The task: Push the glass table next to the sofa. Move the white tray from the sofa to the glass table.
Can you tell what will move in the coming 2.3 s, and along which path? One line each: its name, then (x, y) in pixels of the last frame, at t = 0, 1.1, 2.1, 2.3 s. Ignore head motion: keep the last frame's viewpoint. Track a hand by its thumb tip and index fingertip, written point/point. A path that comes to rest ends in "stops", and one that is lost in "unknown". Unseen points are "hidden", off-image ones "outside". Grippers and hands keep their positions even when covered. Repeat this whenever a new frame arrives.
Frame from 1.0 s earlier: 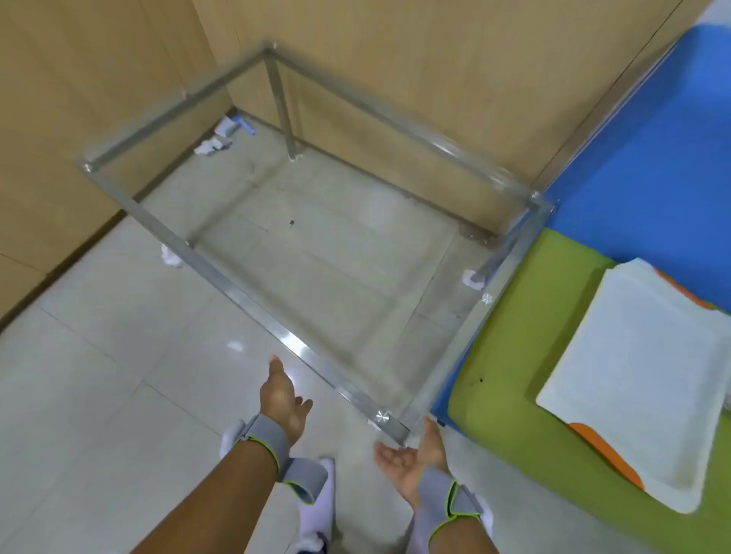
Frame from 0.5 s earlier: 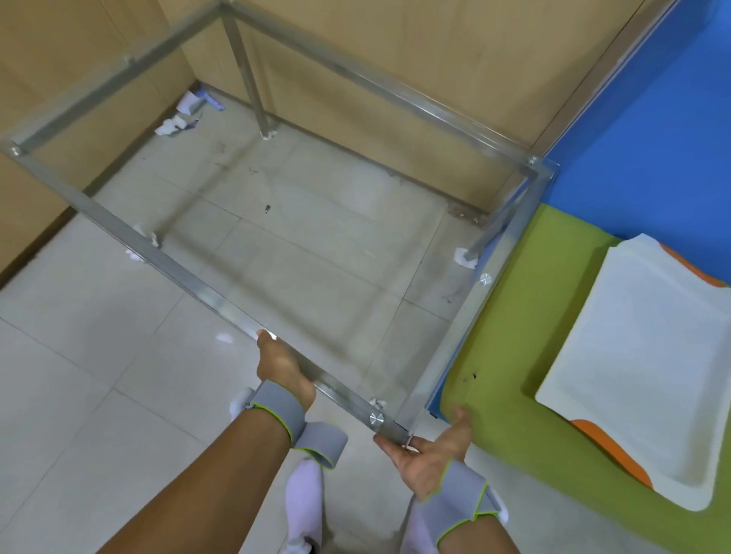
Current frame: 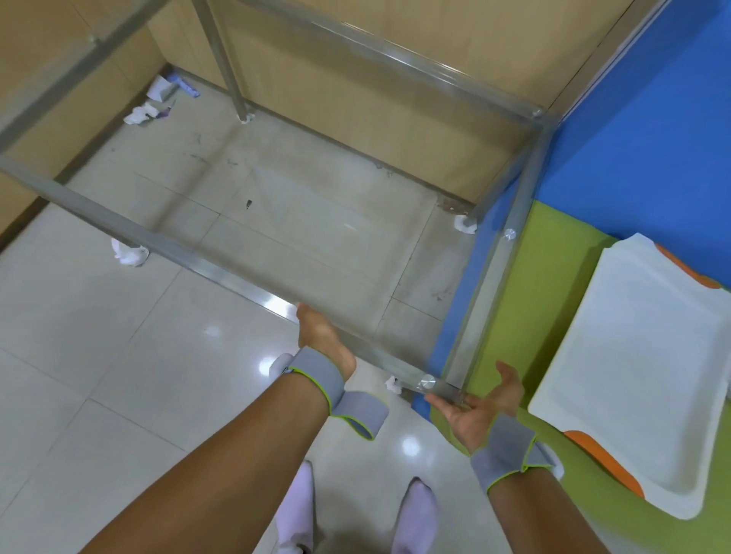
white tray with orange handles: (640, 368) (640, 368) (594, 325) (502, 280)
left hand: (304, 298)/(328, 303) (634, 286)/(590, 303) (528, 225)/(517, 258) (414, 172)/(402, 211)
right hand: (491, 358)/(452, 379) outside (688, 352)/(682, 366) (581, 292)/(595, 310)

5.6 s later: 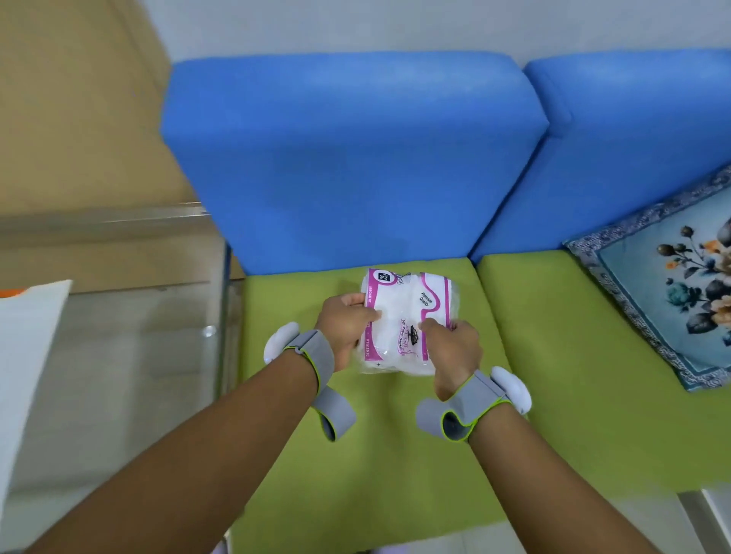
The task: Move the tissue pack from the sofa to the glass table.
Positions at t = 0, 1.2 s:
pink and white tissue pack: (405, 320) (157, 370)
left hand: (379, 316)/(378, 303) (62, 378)/(63, 382)
right hand: (426, 321)/(434, 331) (107, 391)/(125, 388)

